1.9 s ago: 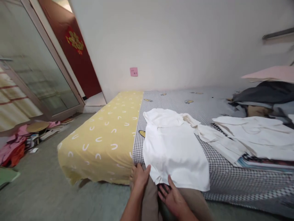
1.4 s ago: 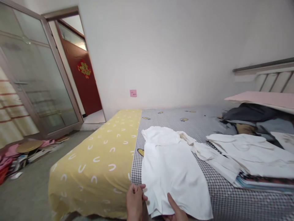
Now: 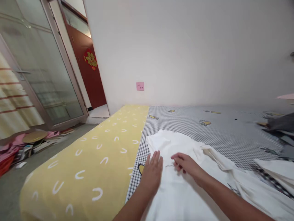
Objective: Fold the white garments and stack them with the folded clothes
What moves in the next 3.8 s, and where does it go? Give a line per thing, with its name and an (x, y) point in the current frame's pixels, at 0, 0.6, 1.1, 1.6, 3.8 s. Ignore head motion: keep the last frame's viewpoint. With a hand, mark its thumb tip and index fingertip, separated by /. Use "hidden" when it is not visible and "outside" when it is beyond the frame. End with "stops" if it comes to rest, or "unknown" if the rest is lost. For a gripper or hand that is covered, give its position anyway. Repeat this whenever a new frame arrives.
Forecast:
white long-sleeved shirt: (184, 178) (178, 167) (189, 168) (188, 172) (193, 179)
left hand: (158, 168)/(163, 159) (160, 170)/(159, 155) (158, 167)/(159, 156) (158, 165)/(158, 156) (168, 151)/(166, 151)
right hand: (173, 158)/(172, 160) (152, 136)/(152, 138) (160, 141)/(155, 135) (225, 152)/(225, 151) outside

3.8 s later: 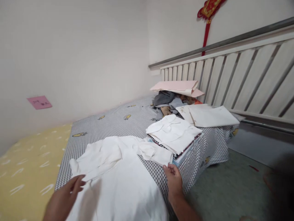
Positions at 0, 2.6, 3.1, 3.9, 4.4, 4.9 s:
white long-sleeved shirt: (119, 178) (97, 187) (104, 191) (106, 218) outside outside
left hand: (82, 178)/(84, 178) (35, 172)/(37, 173) unknown
right hand: (165, 164)/(168, 166) (108, 174)/(105, 167) (111, 173)/(107, 167) (121, 176)/(115, 171) outside (156, 203)/(139, 213)

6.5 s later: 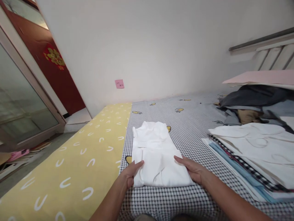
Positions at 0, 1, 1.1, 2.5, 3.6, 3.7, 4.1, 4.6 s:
white long-sleeved shirt: (156, 155) (153, 156) (152, 155) (154, 156) (158, 187) (156, 188) (155, 166) (154, 158)
left hand: (146, 161)/(145, 160) (135, 182)/(143, 177) (137, 186)/(146, 181) (126, 195)/(131, 187) outside/(139, 216) (132, 215)/(136, 215) (135, 148)/(140, 153) (137, 141)/(135, 141)
right hand: (173, 158)/(167, 156) (167, 167)/(165, 171) (167, 167)/(162, 169) (189, 189)/(174, 176) (204, 215)/(190, 203) (202, 208)/(189, 199) (169, 144)/(164, 145) (164, 134)/(163, 136)

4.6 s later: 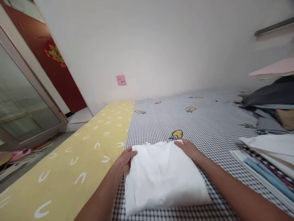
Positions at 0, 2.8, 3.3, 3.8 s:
white long-sleeved shirt: (163, 176) (161, 184) (143, 194) (179, 210)
right hand: (175, 141)/(173, 144) (141, 180)/(137, 173) (154, 175)/(147, 163) (207, 218)/(201, 197)

